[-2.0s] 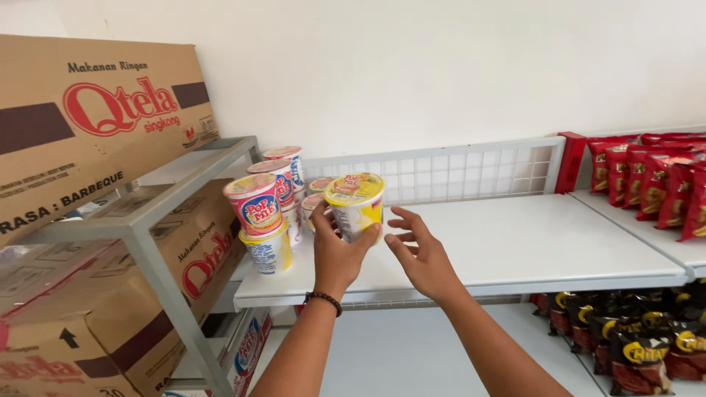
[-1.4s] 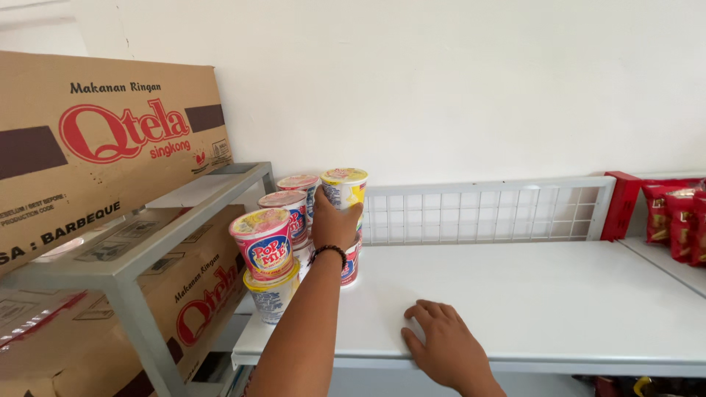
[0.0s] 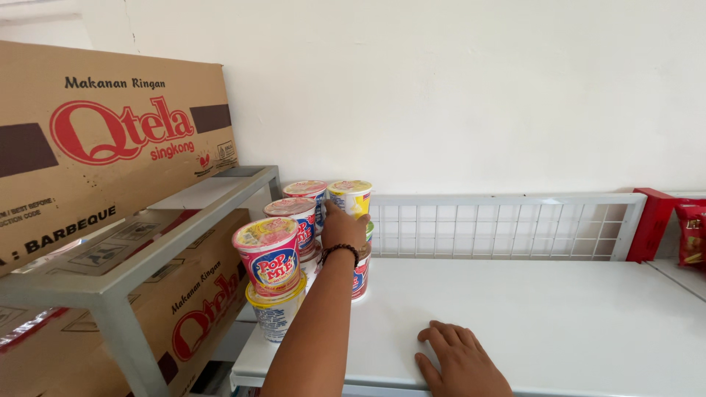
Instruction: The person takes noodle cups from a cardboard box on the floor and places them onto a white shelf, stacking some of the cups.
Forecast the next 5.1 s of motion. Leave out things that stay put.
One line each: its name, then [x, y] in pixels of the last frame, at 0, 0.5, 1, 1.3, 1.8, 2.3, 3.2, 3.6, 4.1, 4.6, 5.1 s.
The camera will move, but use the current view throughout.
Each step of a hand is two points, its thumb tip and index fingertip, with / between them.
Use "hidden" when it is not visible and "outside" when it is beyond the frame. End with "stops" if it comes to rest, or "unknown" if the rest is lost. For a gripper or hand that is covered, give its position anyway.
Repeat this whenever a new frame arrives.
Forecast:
left hand: [366, 218]/[334, 207] [450, 396]/outside outside outside outside outside outside outside outside outside outside
right hand: [419, 358]/[421, 341] [443, 386]/[430, 369] outside outside outside unknown

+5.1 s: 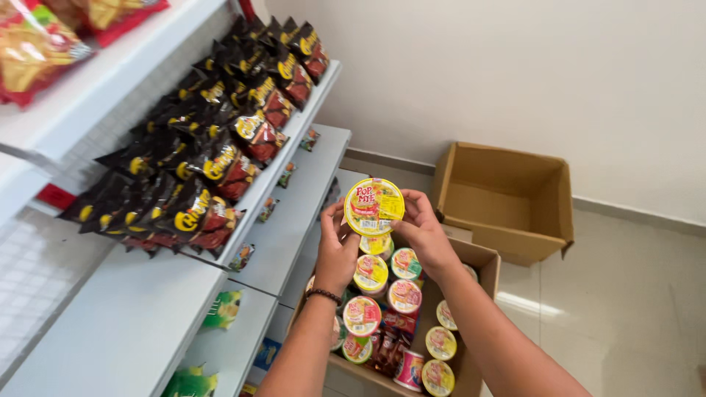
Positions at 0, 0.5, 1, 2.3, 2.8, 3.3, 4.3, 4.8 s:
yellow Pop Mie noodle cup: [374, 207] [262, 154] [11, 172] hidden hidden hidden hidden hidden
left hand: [357, 234]/[342, 204] [212, 180]/[215, 157] outside unknown
right hand: [391, 225]/[398, 194] [289, 177]/[292, 122] [62, 251]/[96, 103] unknown

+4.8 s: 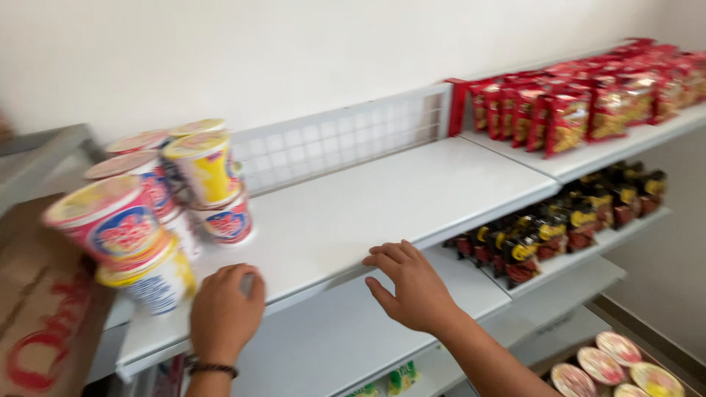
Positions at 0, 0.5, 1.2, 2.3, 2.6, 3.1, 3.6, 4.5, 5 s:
left hand: [255, 281]/[257, 273] [408, 338]/[406, 327] outside outside outside outside outside outside outside
right hand: [368, 283]/[366, 266] outside outside outside outside outside outside outside outside

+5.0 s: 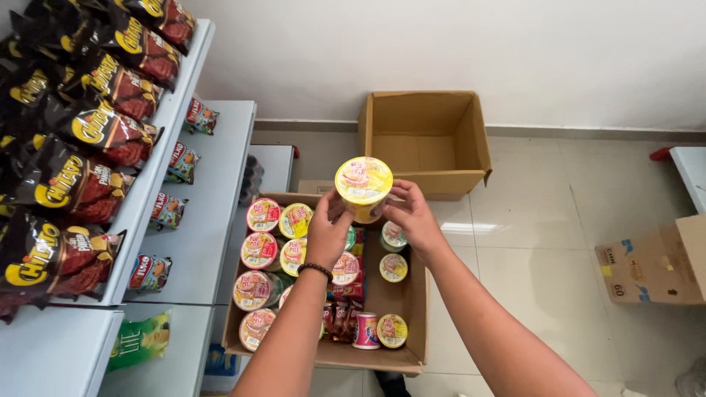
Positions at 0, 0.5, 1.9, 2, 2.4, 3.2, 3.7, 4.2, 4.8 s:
yellow Pop Mie noodle cup: [363, 189] [342, 175] hidden hidden hidden hidden hidden hidden hidden
left hand: [357, 208]/[339, 189] [331, 204]/[309, 174] unknown
right hand: [381, 208]/[391, 182] [366, 193]/[382, 161] unknown

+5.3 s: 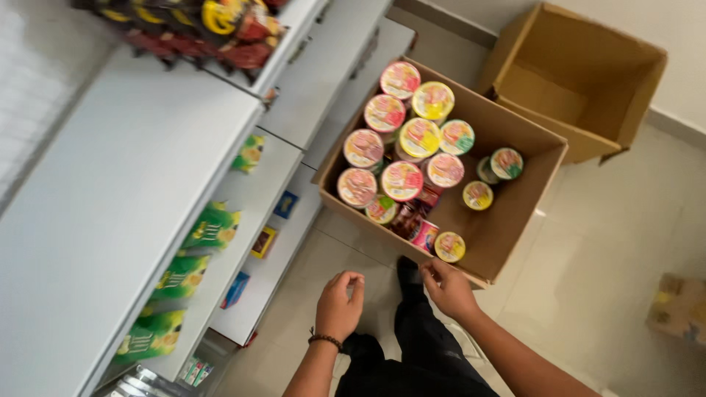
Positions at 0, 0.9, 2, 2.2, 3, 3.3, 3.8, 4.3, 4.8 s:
yellow Pop Mie noodle cup: [449, 246] [448, 233] [452, 224] [455, 218] [469, 195] [477, 189] [501, 157] [503, 87] [399, 13]
left hand: [360, 278]/[365, 281] [418, 222]/[415, 220] [431, 212]/[428, 215] [435, 215]/[433, 212] [445, 208]/[449, 193] [456, 204]/[454, 187] [472, 177]/[473, 154] [474, 106]/[471, 74] [388, 79]/[340, 40]
right hand: [423, 270]/[419, 269] [454, 236]/[450, 228] [465, 225]/[463, 225] [471, 220]/[467, 220] [483, 204]/[479, 201] [492, 194]/[488, 189] [517, 180]/[514, 160] [508, 118]/[523, 85] [434, 59]/outside

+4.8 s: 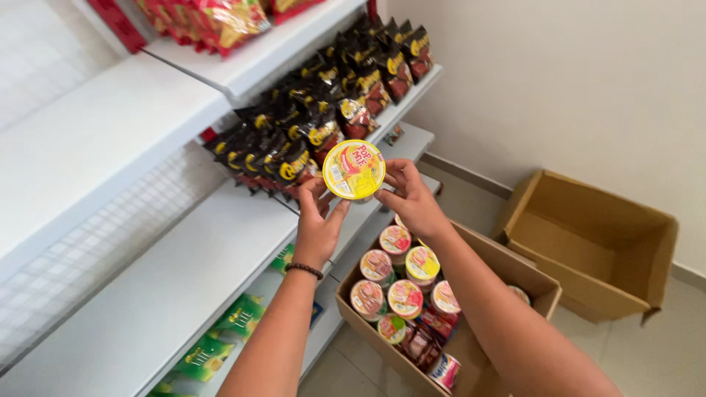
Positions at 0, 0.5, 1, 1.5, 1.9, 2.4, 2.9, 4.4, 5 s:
yellow Pop Mie noodle cup: [354, 170] [198, 180] outside outside outside hidden outside hidden hidden
left hand: [350, 202]/[326, 180] [222, 216]/[162, 180] outside outside outside outside outside [409, 352]/[413, 347] [429, 351]/[427, 350]
right hand: [377, 193]/[382, 164] [205, 226]/[214, 137] outside outside unknown

